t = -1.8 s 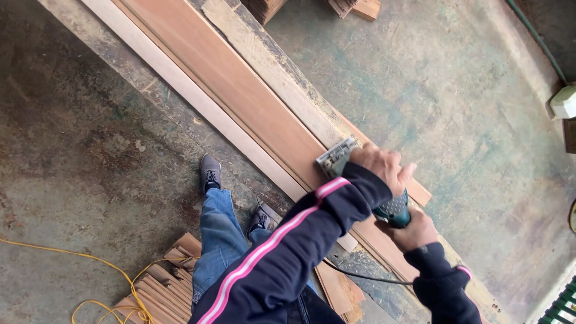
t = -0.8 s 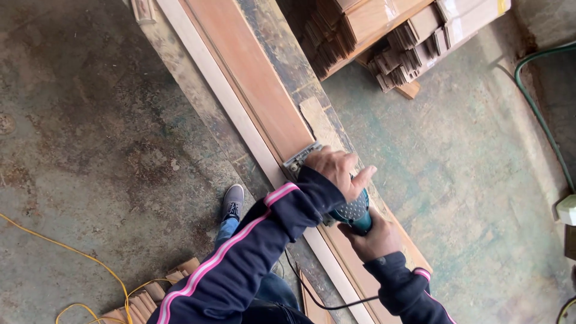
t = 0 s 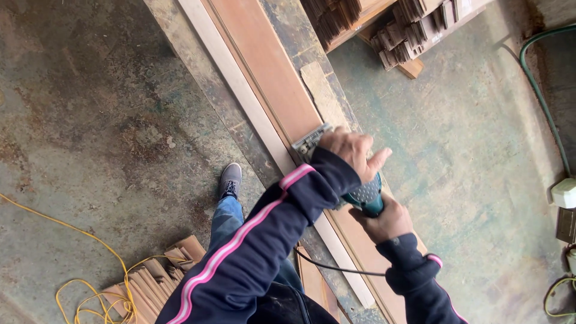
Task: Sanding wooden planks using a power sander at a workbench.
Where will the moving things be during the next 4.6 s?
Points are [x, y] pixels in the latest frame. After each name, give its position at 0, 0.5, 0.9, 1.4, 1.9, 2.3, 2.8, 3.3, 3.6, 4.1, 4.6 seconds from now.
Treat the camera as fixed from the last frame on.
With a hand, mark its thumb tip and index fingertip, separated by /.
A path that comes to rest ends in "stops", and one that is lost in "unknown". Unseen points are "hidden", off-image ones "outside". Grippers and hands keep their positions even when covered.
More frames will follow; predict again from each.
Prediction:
teal power sander: [353, 184] [397, 248] [383, 235] [343, 128] [305, 17] outside outside outside [295, 0] [304, 59] outside
left hand: [388, 150]/[363, 150] [437, 246]/[416, 235] [415, 222]/[395, 215] [372, 88]/[355, 93] outside outside outside outside outside [337, 11]/[326, 10] outside
right hand: [352, 211]/[367, 201] [392, 277]/[406, 270] [380, 258]/[392, 240] [343, 160]/[360, 159] [305, 53]/[324, 53] outside outside outside [287, 44]/[301, 48] [293, 96]/[314, 102] outside

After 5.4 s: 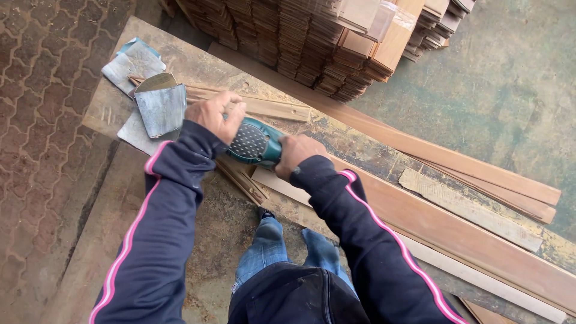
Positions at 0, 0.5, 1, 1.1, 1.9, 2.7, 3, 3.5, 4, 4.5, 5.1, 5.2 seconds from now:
teal power sander: [247, 141] [390, 221] [357, 199] [332, 182] [354, 191] [347, 185] [281, 149] [419, 223] [308, 168] [313, 174] [429, 205] [411, 199]
left hand: [243, 106]/[239, 102] [400, 192]/[382, 185] [364, 169]/[346, 165] [334, 152]/[320, 152] [355, 159]/[340, 159] [354, 157]/[337, 146] [281, 114]/[266, 112] [433, 202]/[410, 187] [308, 136]/[293, 133] [314, 142]/[300, 140] [443, 177]/[422, 171] [424, 167]/[402, 163]
right hand: [280, 166]/[283, 154] [405, 242]/[416, 230] [374, 220]/[382, 203] [347, 206]/[357, 190] [370, 210]/[376, 194] [364, 209]/[370, 194] [303, 172]/[314, 157] [434, 245]/[444, 234] [324, 189]/[332, 173] [331, 197]/[340, 183] [435, 227]/[449, 217] [419, 219]/[431, 207]

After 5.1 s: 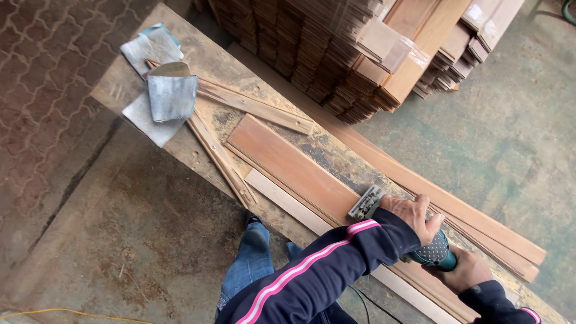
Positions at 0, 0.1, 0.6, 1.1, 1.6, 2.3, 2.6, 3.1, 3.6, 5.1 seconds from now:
teal power sander: [419, 241] [403, 232] [284, 154] [338, 188] [482, 304] outside [471, 307] [435, 270] outside [501, 323]
left hand: [439, 217]/[419, 206] [422, 203]/[400, 194] [288, 121]/[283, 117] [339, 154]/[331, 151] [507, 289]/[490, 273] outside [501, 299]/[476, 280] [457, 251]/[434, 234] outside/[510, 313] [540, 320]/[512, 297]
right hand: [421, 265]/[437, 257] [407, 254]/[421, 244] [311, 184]/[314, 170] [361, 217]/[363, 210] outside/[487, 317] outside outside/[478, 310] [442, 290]/[451, 276] outside outside

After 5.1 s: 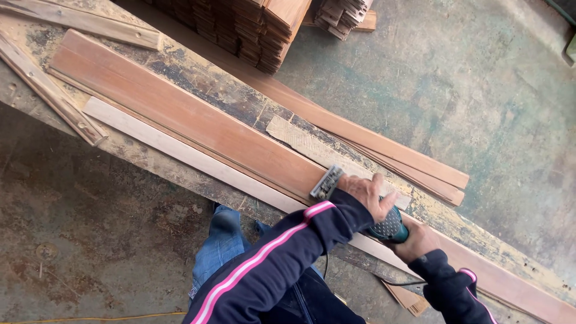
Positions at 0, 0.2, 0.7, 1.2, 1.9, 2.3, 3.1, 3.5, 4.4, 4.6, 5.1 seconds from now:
teal power sander: [375, 217] [331, 182] [350, 204] [345, 203] [126, 62] [56, 30] [345, 195] [440, 259] [340, 200] [392, 228] [443, 255]
left hand: [396, 195]/[376, 183] [350, 156]/[331, 148] [366, 177]/[346, 166] [362, 180]/[343, 169] [116, 10]/[115, 15] outside [361, 163]/[340, 155] [469, 245]/[446, 231] [356, 171]/[335, 162] [412, 205]/[389, 193] [473, 246]/[448, 231]
right hand: [381, 240]/[395, 232] [339, 208]/[353, 198] [356, 229]/[370, 218] [352, 228]/[366, 217] [157, 96]/[170, 83] [96, 66]/[111, 54] [357, 219]/[365, 204] [440, 279]/[451, 270] [352, 224]/[365, 210] [401, 249]/[412, 235] [450, 273]/[461, 261]

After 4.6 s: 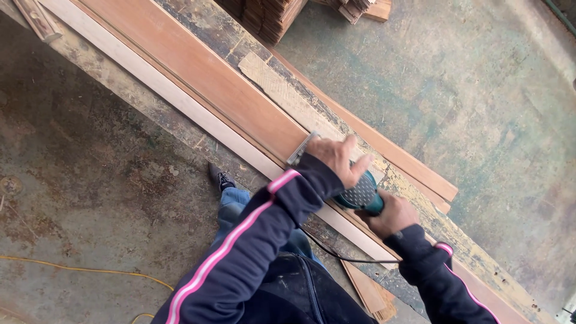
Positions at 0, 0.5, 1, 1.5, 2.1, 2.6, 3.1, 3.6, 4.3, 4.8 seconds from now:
teal power sander: [349, 185] [400, 231] [344, 177] [227, 69] [348, 162] [376, 183] [225, 45] [230, 65] [410, 238] [428, 245]
left hand: [371, 156]/[351, 145] [430, 219]/[408, 203] [363, 150]/[344, 143] [230, 19]/[216, 26] [370, 126]/[350, 121] [399, 158]/[382, 148] outside [234, 10]/[220, 19] [438, 220]/[415, 208] [461, 235]/[438, 220]
right hand: [355, 212]/[370, 202] [405, 255]/[419, 246] [355, 203]/[364, 190] [245, 104]/[263, 92] [354, 193]/[370, 183] [380, 214]/[397, 208] [244, 81]/[258, 67] [245, 100]/[260, 88] [411, 265]/[423, 256] [429, 271]/[445, 267]

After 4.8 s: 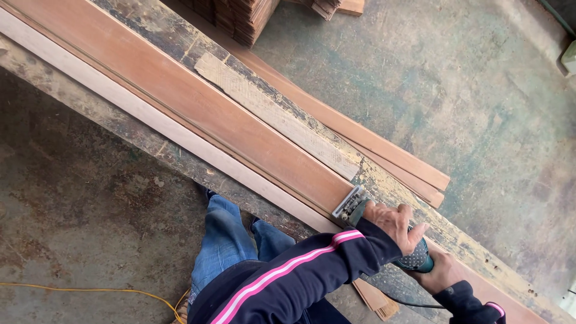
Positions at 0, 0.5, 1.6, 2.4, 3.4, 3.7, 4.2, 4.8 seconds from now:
teal power sander: [398, 241] [294, 168] outside outside [285, 171] [256, 148] [91, 10] outside
left hand: [425, 230]/[403, 216] [302, 140]/[290, 130] outside outside [312, 148]/[306, 141] [279, 120]/[278, 118] outside outside
right hand: [403, 268]/[420, 263] [308, 200]/[327, 190] outside outside [281, 203]/[298, 194] [246, 179]/[270, 183] [88, 46]/[126, 48] outside

